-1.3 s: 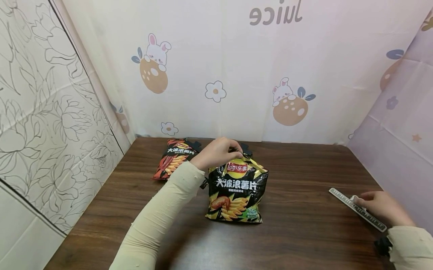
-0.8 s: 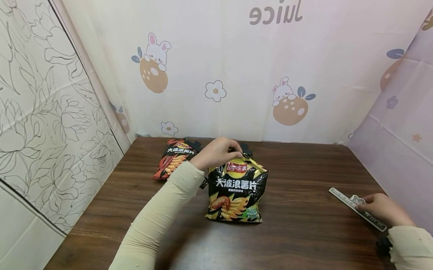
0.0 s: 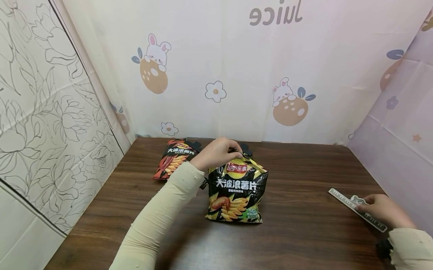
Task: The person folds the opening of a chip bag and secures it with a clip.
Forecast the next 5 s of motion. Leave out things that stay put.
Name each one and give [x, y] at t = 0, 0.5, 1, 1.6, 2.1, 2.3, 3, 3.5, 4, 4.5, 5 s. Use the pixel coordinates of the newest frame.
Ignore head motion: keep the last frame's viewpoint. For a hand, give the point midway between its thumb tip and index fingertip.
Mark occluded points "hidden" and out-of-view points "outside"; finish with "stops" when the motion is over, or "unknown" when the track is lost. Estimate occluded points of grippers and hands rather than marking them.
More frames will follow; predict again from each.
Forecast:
piano-key patterned clip: [357, 208] [355, 208] [353, 206] [343, 190] [328, 174] [323, 171] [292, 162] [271, 160] [267, 161] [267, 162] [265, 165]
right hand: [369, 206] [370, 201] [369, 197] [359, 184] [345, 170] [340, 167] [306, 158] [285, 154] [281, 157] [281, 158] [279, 160]

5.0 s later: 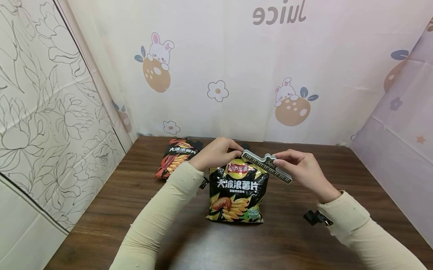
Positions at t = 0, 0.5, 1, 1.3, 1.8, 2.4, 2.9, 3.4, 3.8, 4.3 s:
piano-key patterned clip: [267, 165] [265, 165] [261, 166] [259, 165] [259, 165] [257, 163] stops
left hand: [250, 153] [250, 151] [251, 152] [252, 152] [252, 152] [240, 147] [223, 144] [224, 163] [232, 176] [235, 181]
right hand: [281, 161] [279, 160] [273, 159] [271, 158] [270, 158] [270, 158] [270, 157] [270, 157] [271, 155] [272, 154]

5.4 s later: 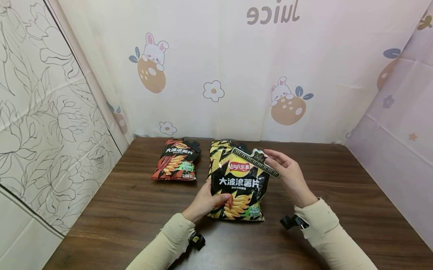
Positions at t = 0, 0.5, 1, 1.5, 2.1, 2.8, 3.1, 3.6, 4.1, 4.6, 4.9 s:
large black and yellow chip bag: [238, 184] [237, 185] [237, 184] [237, 184] [238, 185] [245, 183] [249, 182] [260, 179] [270, 177] [279, 175] [283, 174]
piano-key patterned clip: [256, 160] [256, 161] [255, 160] [254, 160] [254, 160] [261, 159] [265, 157] [277, 155] [287, 153] [297, 152] [301, 151]
left hand: [235, 185] [234, 184] [234, 185] [233, 184] [234, 186] [241, 183] [243, 182] [246, 180] [252, 184] [260, 190] [265, 191]
right hand: [273, 156] [271, 165] [266, 176] [258, 185] [261, 183] [266, 182] [271, 180] [282, 177] [291, 175] [301, 172] [305, 171]

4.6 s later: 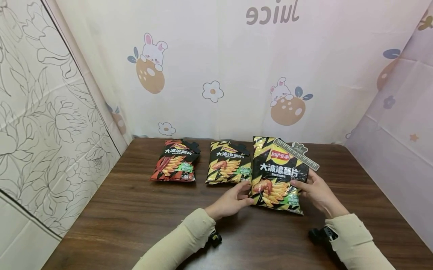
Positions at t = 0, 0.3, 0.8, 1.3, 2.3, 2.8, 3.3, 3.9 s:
large black and yellow chip bag: [279, 176] [283, 175] [286, 175] [286, 172] [284, 169] [285, 169] [286, 169] hidden
left hand: [259, 191] [264, 192] [270, 194] [273, 193] [276, 190] stops
right hand: [301, 173] [305, 172] [307, 170] [306, 167] [306, 163] [309, 163] [312, 165] unknown

